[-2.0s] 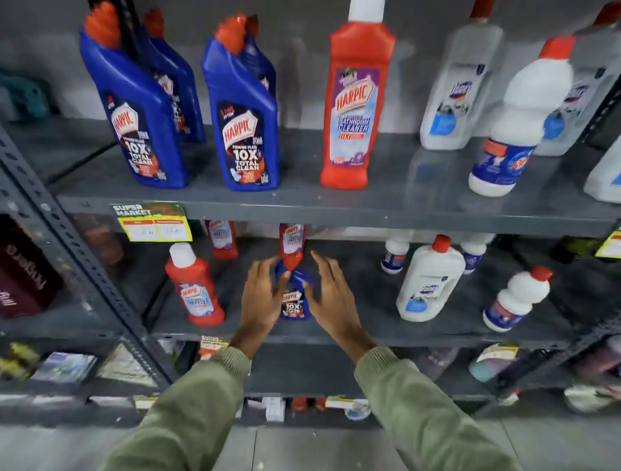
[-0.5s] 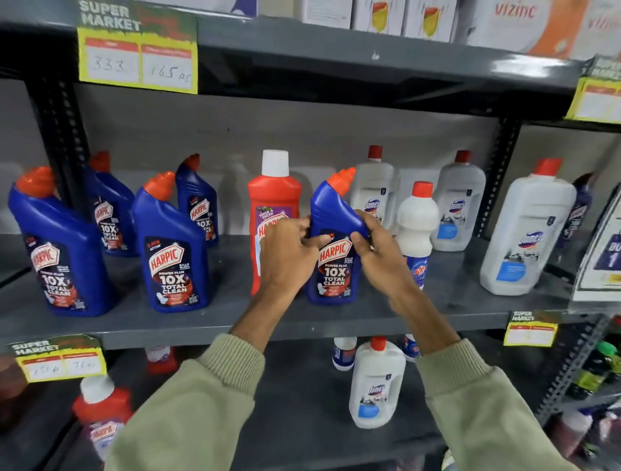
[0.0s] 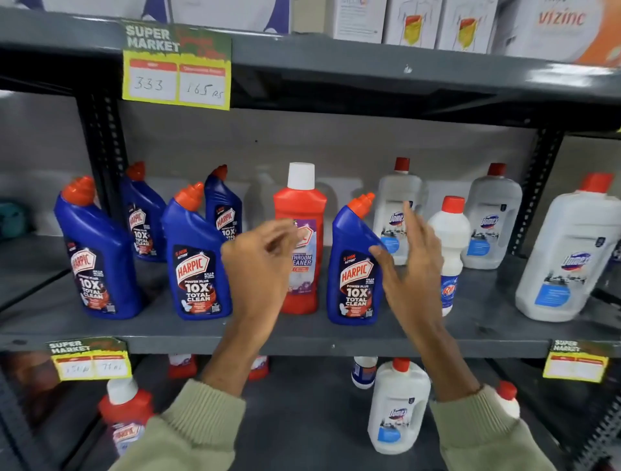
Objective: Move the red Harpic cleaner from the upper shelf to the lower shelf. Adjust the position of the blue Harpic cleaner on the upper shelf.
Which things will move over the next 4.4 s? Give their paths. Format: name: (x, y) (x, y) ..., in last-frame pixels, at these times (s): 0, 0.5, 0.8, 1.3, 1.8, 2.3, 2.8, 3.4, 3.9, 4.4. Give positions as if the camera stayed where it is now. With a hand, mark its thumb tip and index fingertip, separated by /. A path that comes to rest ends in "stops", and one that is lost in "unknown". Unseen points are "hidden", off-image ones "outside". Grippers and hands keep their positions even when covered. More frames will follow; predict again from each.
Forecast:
blue Harpic bottle: (355, 269) (355, 269) (355, 269) (355, 269) (355, 269) (355, 269) (355, 269) (319, 258) (280, 256) (280, 262)
red Harpic bottle: (303, 243) (299, 240) (282, 261) (252, 403) (242, 416) (248, 415) stops
left hand: (305, 231)/(290, 217) (279, 254)/(283, 245) (257, 277)/(266, 271) (223, 425)/(232, 402) (225, 431)/(232, 416) (229, 427)/(225, 409) (306, 292)/(292, 266) (304, 272)/(303, 267) (265, 271)/(260, 259) (392, 272)/(372, 246)
right hand: (378, 244)/(404, 209) (298, 259)/(320, 236) (285, 275)/(301, 259) (253, 425)/(259, 411) (245, 428)/(255, 426) (250, 428)/(269, 410) (347, 299)/(367, 279) (330, 273)/(334, 269) (289, 277)/(298, 263) (433, 261)/(448, 246)

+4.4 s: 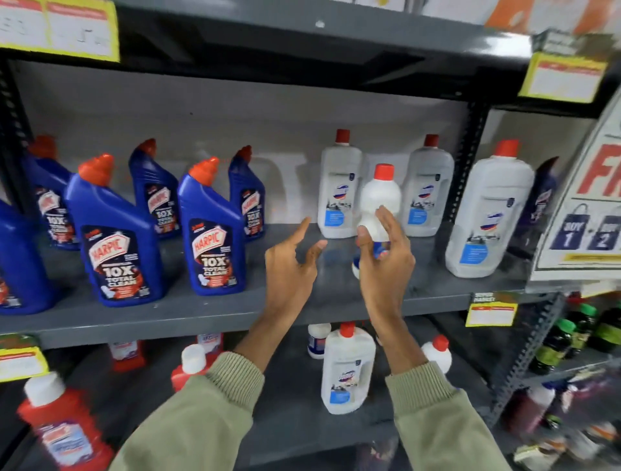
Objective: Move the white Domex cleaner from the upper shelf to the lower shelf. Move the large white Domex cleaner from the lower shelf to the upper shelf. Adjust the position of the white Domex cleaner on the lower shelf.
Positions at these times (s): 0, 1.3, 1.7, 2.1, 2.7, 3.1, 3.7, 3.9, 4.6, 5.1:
small white bottle with red cap: (378, 214) (320, 368) (297, 382) stops
large white Domex bottle: (347, 370) (347, 370) (347, 370) (347, 370) (349, 366) (369, 379) (426, 272) (417, 215) (379, 214) (379, 208)
left hand: (325, 240)/(306, 216) (319, 383)/(312, 352) (295, 394)/(295, 374) (295, 384)/(281, 366) (338, 384)/(334, 373) (350, 399)/(345, 376) (396, 277)/(398, 251) (390, 218)/(388, 201) (360, 212)/(354, 200) (301, 368)/(301, 361)
right hand: (363, 227)/(378, 211) (325, 379)/(329, 348) (303, 392)/(302, 367) (307, 391)/(309, 366) (366, 367)/(363, 354) (386, 382)/(384, 364) (456, 268)/(444, 252) (446, 217)/(435, 201) (403, 212)/(395, 200) (356, 360)/(347, 356)

